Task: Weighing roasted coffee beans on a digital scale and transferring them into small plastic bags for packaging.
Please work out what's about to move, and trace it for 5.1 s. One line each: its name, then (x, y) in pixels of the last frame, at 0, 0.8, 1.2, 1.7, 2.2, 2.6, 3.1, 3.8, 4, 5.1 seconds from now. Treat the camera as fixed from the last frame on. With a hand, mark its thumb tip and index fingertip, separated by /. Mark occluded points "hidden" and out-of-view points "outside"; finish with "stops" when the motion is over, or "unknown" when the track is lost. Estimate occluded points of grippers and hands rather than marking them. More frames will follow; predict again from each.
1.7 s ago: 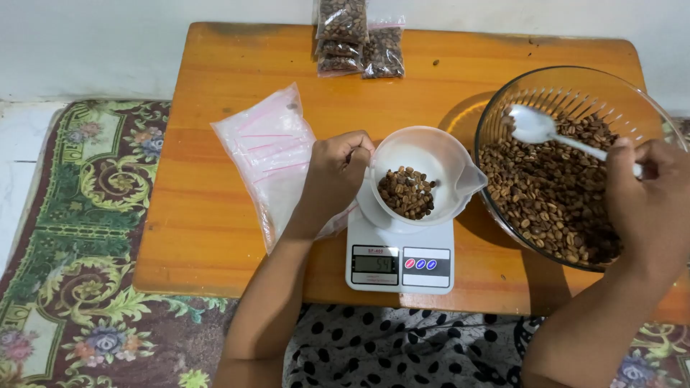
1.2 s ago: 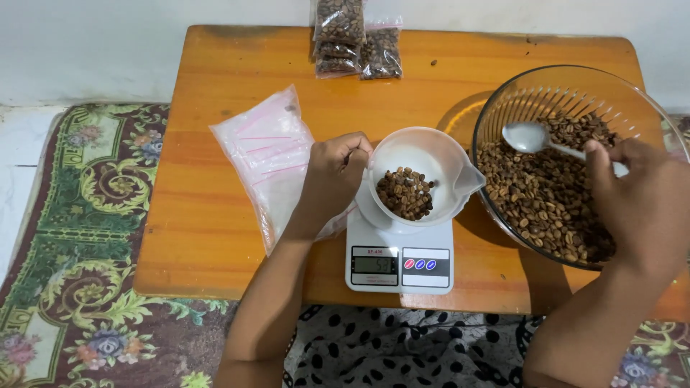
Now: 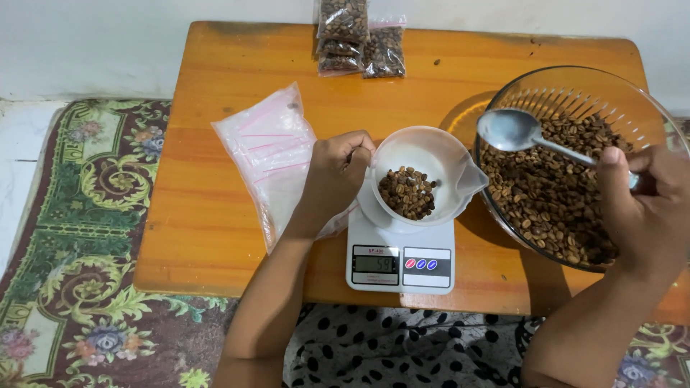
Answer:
metal spoon: (541, 141) (541, 154) (552, 141) (556, 142) (542, 152) (560, 137) (554, 149) (549, 148) (554, 132) (542, 152)
right hand: (610, 148)/(618, 180) (598, 153)/(617, 167) (618, 147)/(621, 172) (605, 144)/(621, 161) (599, 149)/(618, 165) (632, 145)/(630, 172) (606, 148)/(622, 160) (611, 150)/(624, 164) (630, 139)/(630, 172) (596, 149)/(618, 159)

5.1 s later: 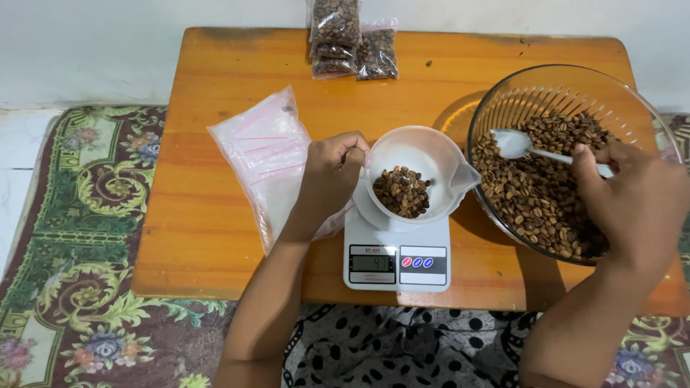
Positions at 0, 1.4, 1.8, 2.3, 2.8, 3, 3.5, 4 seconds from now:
metal spoon: (537, 152) (539, 152) (538, 148) (546, 145) (536, 134) (550, 144) (537, 152) (536, 153)
right hand: (590, 149)/(612, 158) (580, 149)/(606, 161) (595, 147)/(611, 161) (607, 149)/(616, 169) (595, 138)/(603, 162) (597, 146)/(617, 155) (586, 151)/(607, 162) (596, 153)/(611, 171)

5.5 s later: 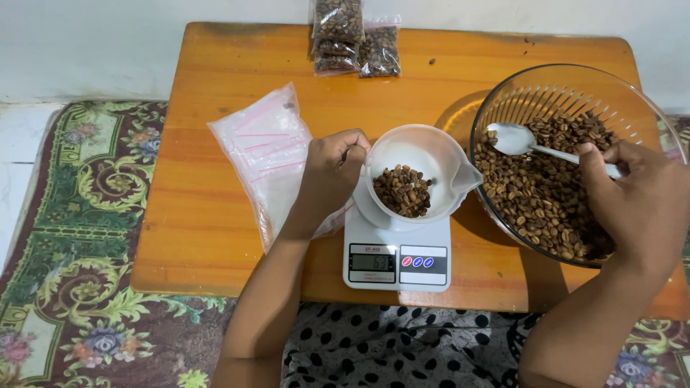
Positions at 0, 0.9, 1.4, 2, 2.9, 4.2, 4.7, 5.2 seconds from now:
metal spoon: (539, 148) (560, 136) (539, 153) (539, 152) (541, 154) (541, 153) (541, 153) (541, 140)
right hand: (591, 151)/(615, 168) (607, 144)/(620, 156) (587, 153)/(606, 164) (594, 155)/(609, 177) (599, 158)/(611, 175) (594, 158)/(607, 178) (599, 157)/(611, 178) (604, 144)/(616, 177)

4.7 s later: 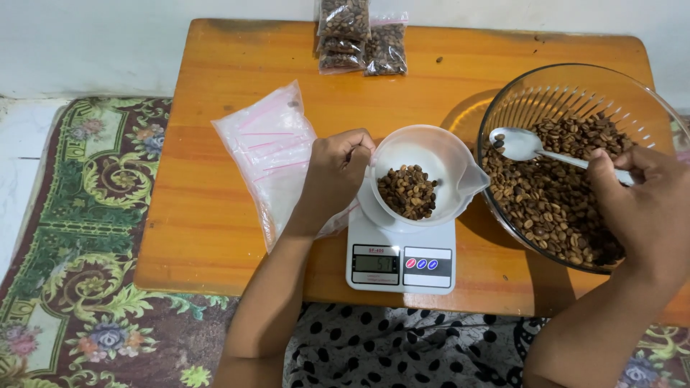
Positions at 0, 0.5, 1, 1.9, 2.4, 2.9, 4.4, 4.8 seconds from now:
metal spoon: (544, 153) (544, 140) (542, 153) (546, 152) (562, 140) (544, 152) (565, 131) (546, 151)
right hand: (603, 157)/(615, 178) (608, 145)/(620, 178) (588, 152)/(609, 162) (609, 157)/(616, 176) (612, 148)/(624, 167) (598, 155)/(610, 173) (616, 141)/(633, 164) (596, 155)/(613, 170)

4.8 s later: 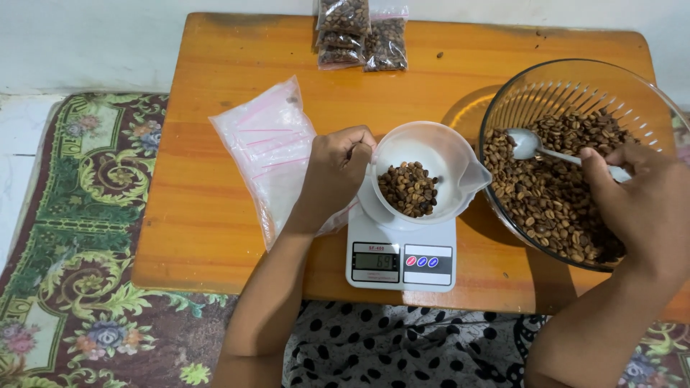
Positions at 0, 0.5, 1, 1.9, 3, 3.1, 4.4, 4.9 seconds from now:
metal spoon: (547, 151) (542, 154) (542, 159) (544, 152) (550, 149) (559, 137) (545, 149) (549, 148)
right hand: (597, 154)/(613, 170) (596, 158)/(612, 180) (605, 160)/(611, 178) (595, 153)/(615, 166) (611, 155)/(617, 181) (627, 150)/(635, 174) (602, 153)/(613, 175) (608, 153)/(619, 179)

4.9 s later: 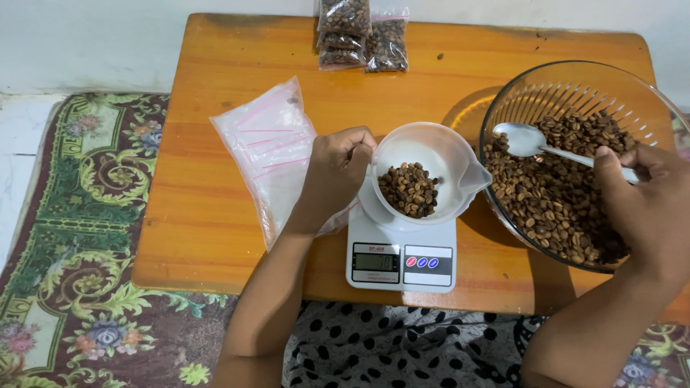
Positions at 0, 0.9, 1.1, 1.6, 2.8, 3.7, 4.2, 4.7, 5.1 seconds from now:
metal spoon: (549, 149) (548, 152) (543, 154) (549, 149) (561, 128) (550, 149) (538, 162) (550, 141) (554, 145)
right hand: (608, 154)/(618, 180) (596, 156)/(615, 166) (594, 157)/(609, 171) (608, 154)/(617, 182) (624, 140)/(625, 169) (607, 155)/(618, 176) (598, 164)/(609, 183) (619, 151)/(625, 180) (602, 151)/(618, 168)

